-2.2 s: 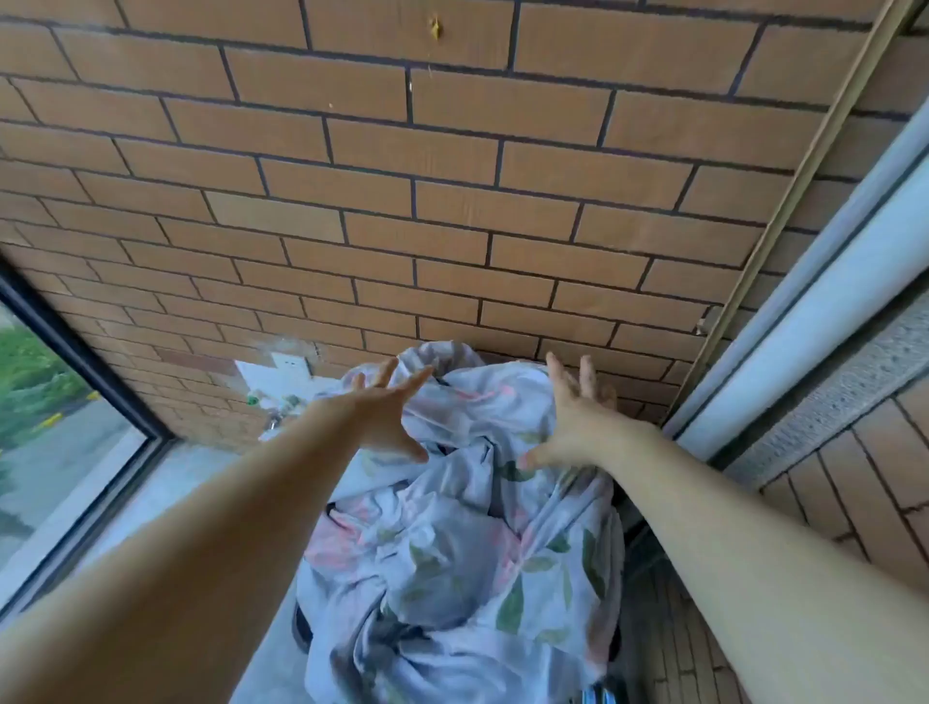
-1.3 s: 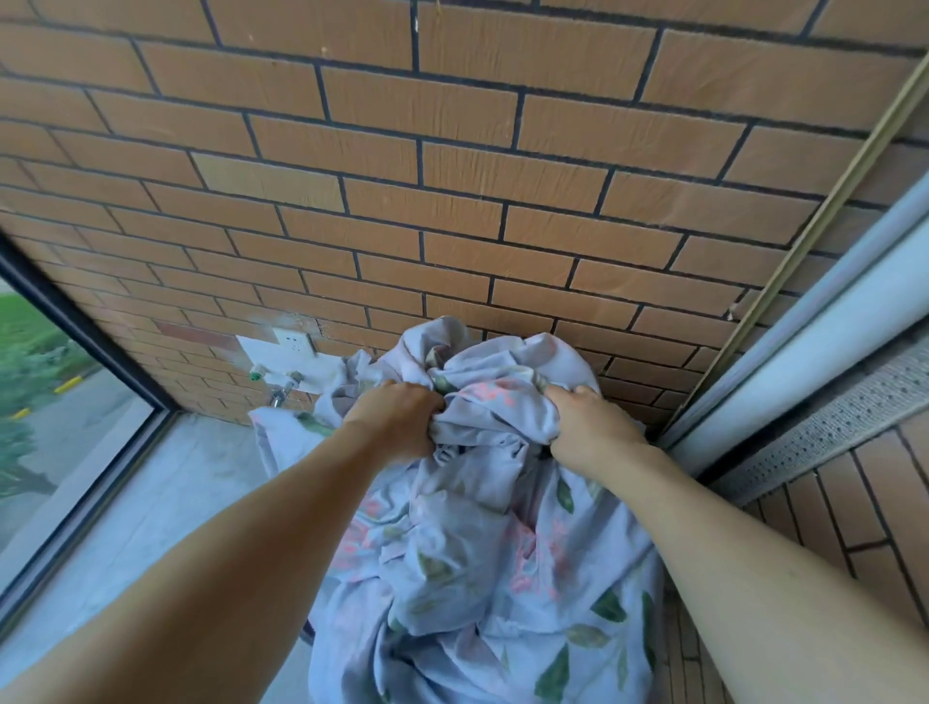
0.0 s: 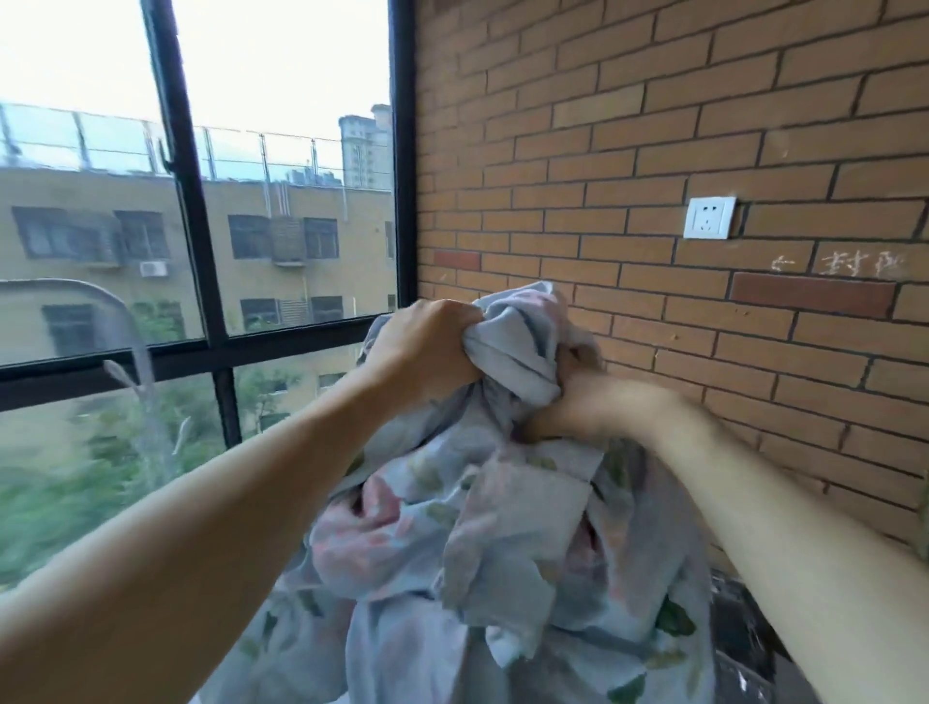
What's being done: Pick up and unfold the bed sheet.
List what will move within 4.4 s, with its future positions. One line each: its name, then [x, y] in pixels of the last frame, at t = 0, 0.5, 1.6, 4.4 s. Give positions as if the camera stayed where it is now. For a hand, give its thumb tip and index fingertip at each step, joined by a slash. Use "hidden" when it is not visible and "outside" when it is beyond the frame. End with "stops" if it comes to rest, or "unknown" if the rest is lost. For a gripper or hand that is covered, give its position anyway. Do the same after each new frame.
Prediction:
light grey floral bed sheet: [486, 523] [85, 673] outside hidden
left hand: [478, 355]/[470, 352] [16, 473]/[26, 386] outside unknown
right hand: [513, 428]/[529, 359] [209, 379]/[198, 394] outside unknown

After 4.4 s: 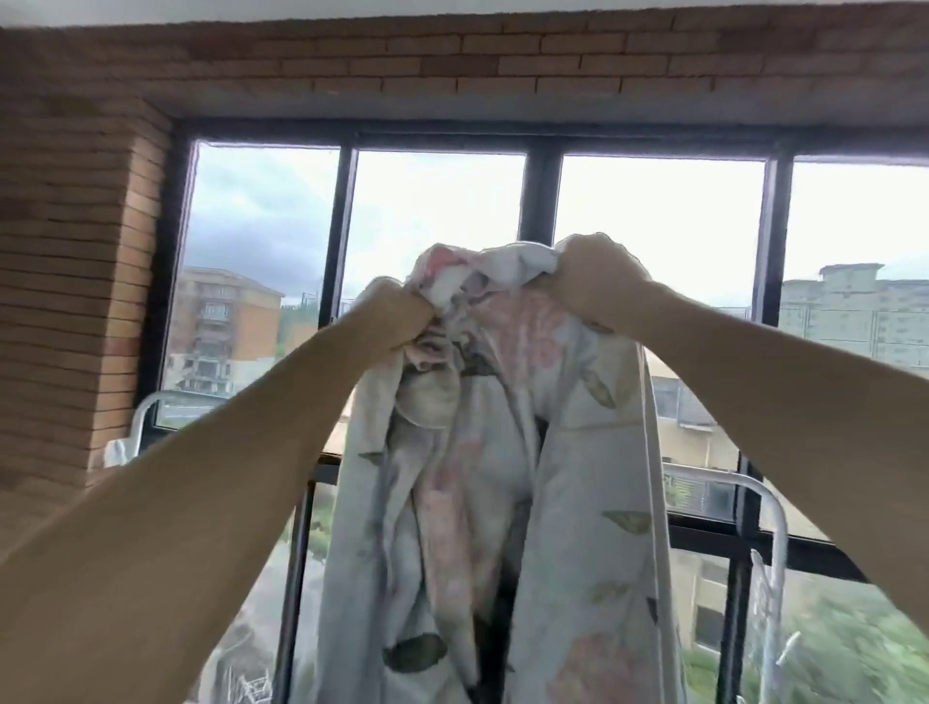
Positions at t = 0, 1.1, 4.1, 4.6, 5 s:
light grey floral bed sheet: [493, 486] [340, 515] hidden hidden hidden
left hand: [429, 315]/[421, 319] [239, 348]/[229, 359] unknown
right hand: [537, 270]/[561, 287] [427, 322]/[445, 333] unknown

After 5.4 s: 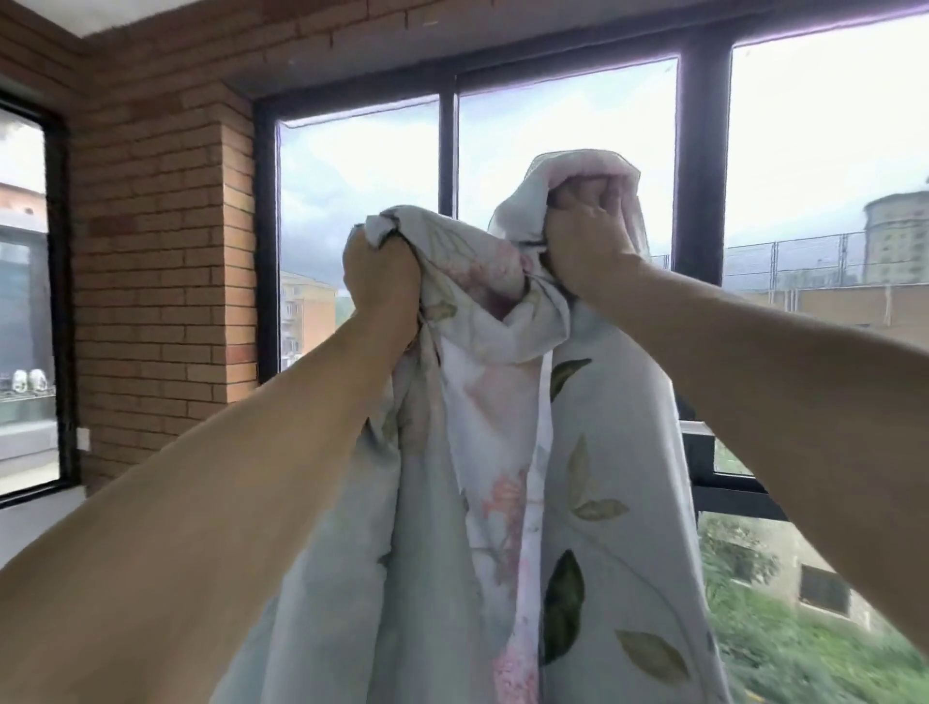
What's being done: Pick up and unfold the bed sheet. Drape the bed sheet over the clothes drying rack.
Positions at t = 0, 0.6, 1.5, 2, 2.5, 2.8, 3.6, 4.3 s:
light grey floral bed sheet: [493, 472] [538, 402] [531, 476] [518, 473] [479, 486] [479, 471] [470, 475] [426, 460]
left hand: [386, 241]/[403, 237] [484, 233]/[491, 232] [508, 403]/[494, 415] [490, 402]/[478, 409] [447, 413]/[442, 420] [447, 387]/[461, 387] [429, 390]/[423, 385] [385, 308]/[382, 309]
right hand: [548, 229]/[538, 205] [570, 269]/[559, 243] [574, 414]/[585, 413] [496, 381]/[498, 397] [521, 431]/[535, 440] [487, 386]/[478, 378] [486, 393]/[497, 401] [481, 400]/[491, 405]

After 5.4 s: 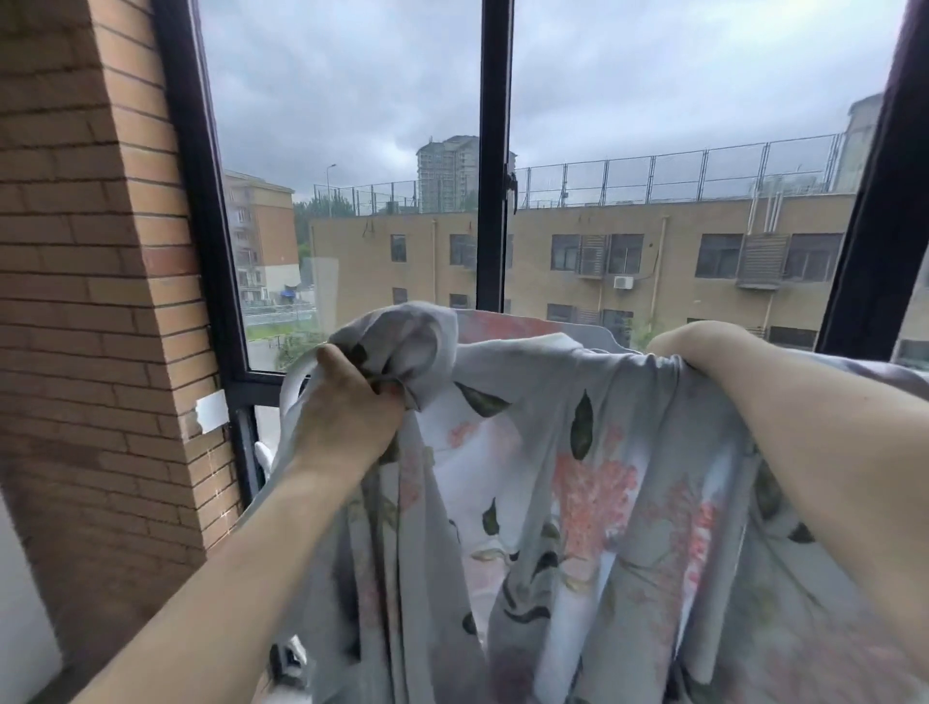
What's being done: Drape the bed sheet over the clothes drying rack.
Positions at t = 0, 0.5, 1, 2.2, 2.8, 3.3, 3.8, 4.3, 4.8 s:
light grey floral bed sheet: [559, 501] [564, 494] [568, 488] [609, 527] [660, 481] [610, 526] [620, 527] [898, 553] [901, 557]

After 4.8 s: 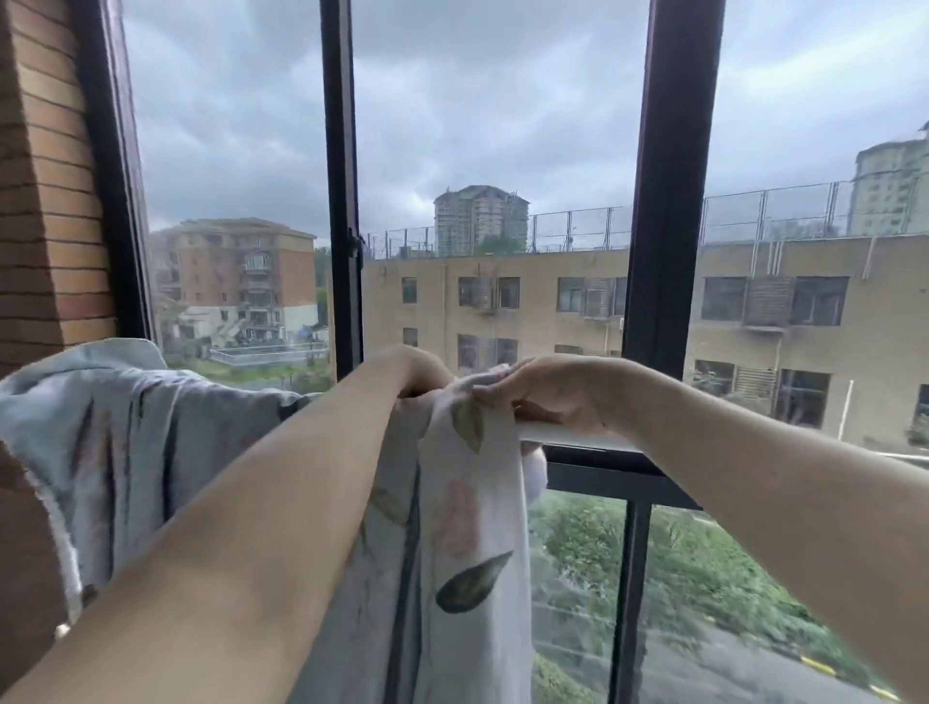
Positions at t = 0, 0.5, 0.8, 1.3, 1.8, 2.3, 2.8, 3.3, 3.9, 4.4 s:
light grey floral bed sheet: [406, 544] [457, 520] [449, 575] [499, 628] [762, 605] [757, 613] [910, 683] outside outside outside
left hand: [460, 395]/[454, 406] [439, 388]/[431, 399] [473, 345]/[468, 370] [697, 555]/[705, 606] [799, 305]/[818, 318] [759, 406]/[792, 426] outside outside outside outside
right hand: [468, 399]/[454, 403] [636, 211]/[623, 215] [619, 442]/[624, 454] [697, 461]/[688, 484] [903, 396]/[909, 423] outside outside outside outside outside

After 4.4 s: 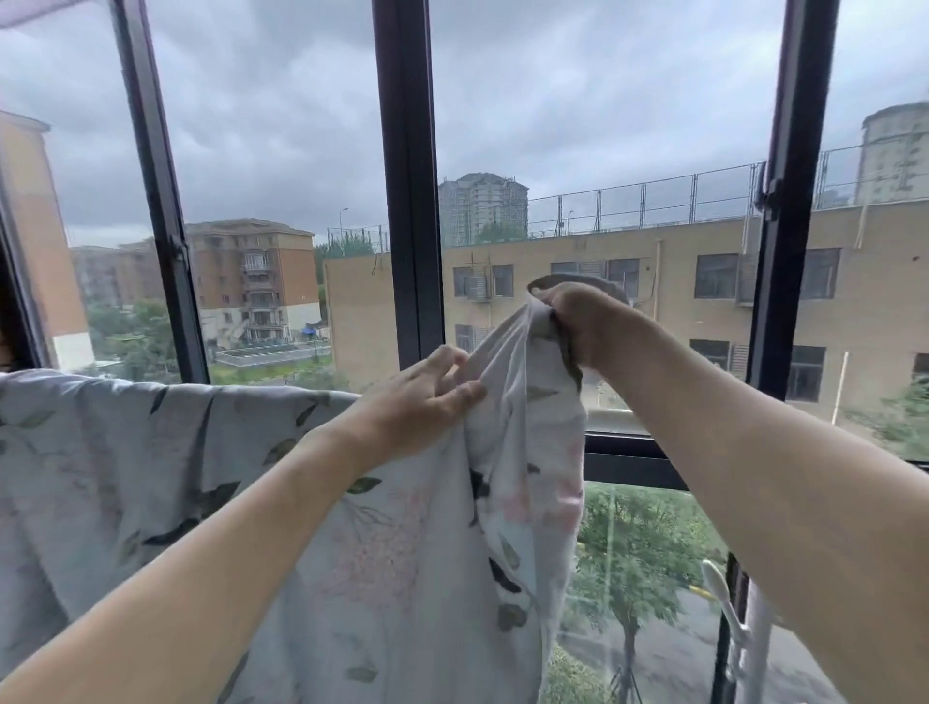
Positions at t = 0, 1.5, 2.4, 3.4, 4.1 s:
light grey floral bed sheet: [327, 552] [378, 536] [658, 624] [504, 655] [592, 542]
left hand: [484, 379]/[478, 374] [579, 501]/[567, 480] [912, 241]/outside [598, 471]/[548, 481] [707, 264]/[683, 284]
right hand: [531, 298]/[519, 307] [719, 471]/[658, 448] [867, 350]/[886, 388] [750, 559]/[755, 534] [860, 330]/[851, 342]

